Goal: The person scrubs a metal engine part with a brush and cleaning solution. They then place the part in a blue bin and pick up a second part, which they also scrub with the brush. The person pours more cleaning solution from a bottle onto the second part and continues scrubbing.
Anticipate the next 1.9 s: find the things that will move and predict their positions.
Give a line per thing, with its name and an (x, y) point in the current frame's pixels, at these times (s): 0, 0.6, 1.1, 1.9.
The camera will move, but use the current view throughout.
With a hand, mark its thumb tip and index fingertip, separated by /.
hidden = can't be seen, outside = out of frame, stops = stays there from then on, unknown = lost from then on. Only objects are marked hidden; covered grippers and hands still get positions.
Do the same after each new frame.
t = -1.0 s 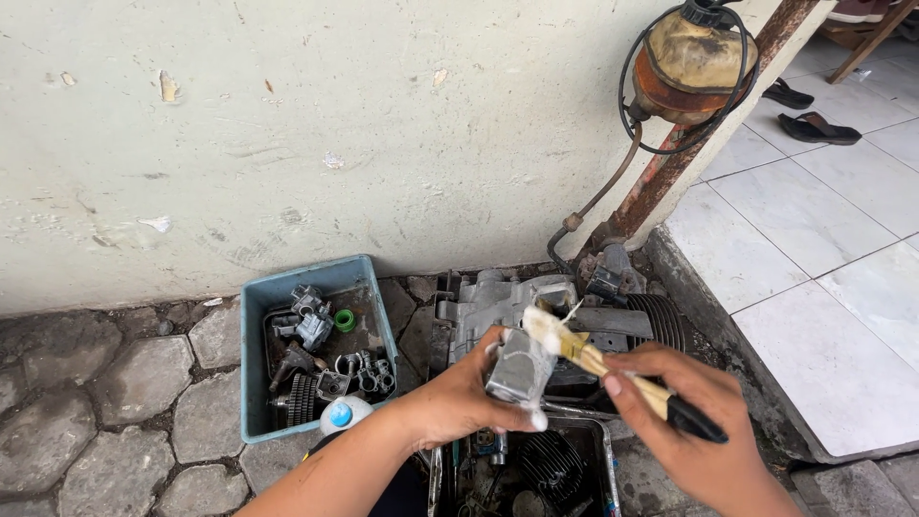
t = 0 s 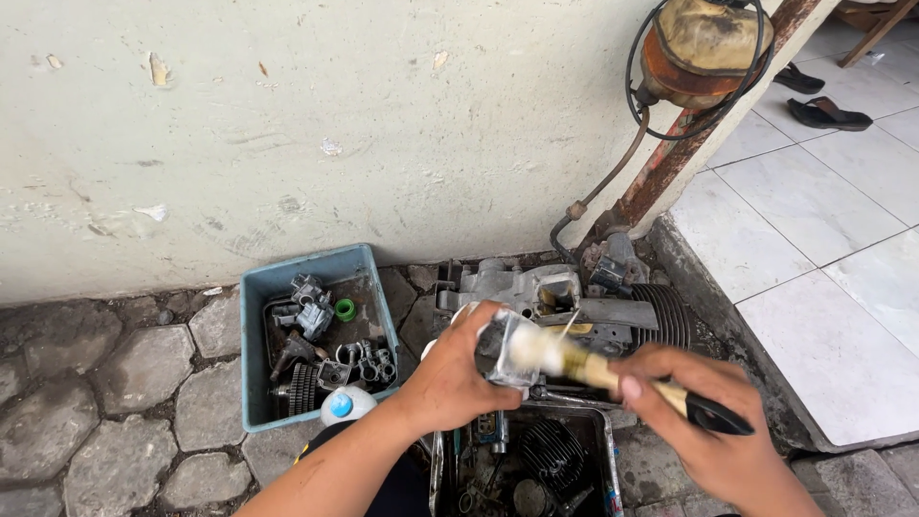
small silver metal engine part: (505, 349) (488, 334) (484, 338) (485, 345)
paintbrush with black-tipped wooden handle: (625, 379) (597, 406) (617, 385) (612, 383)
left hand: (521, 403)/(520, 325) (474, 298)/(500, 322) (470, 298)/(508, 338) (467, 306)/(502, 350)
right hand: (623, 393)/(611, 374) (591, 423)/(575, 405) (619, 395)/(603, 368) (613, 386)/(595, 372)

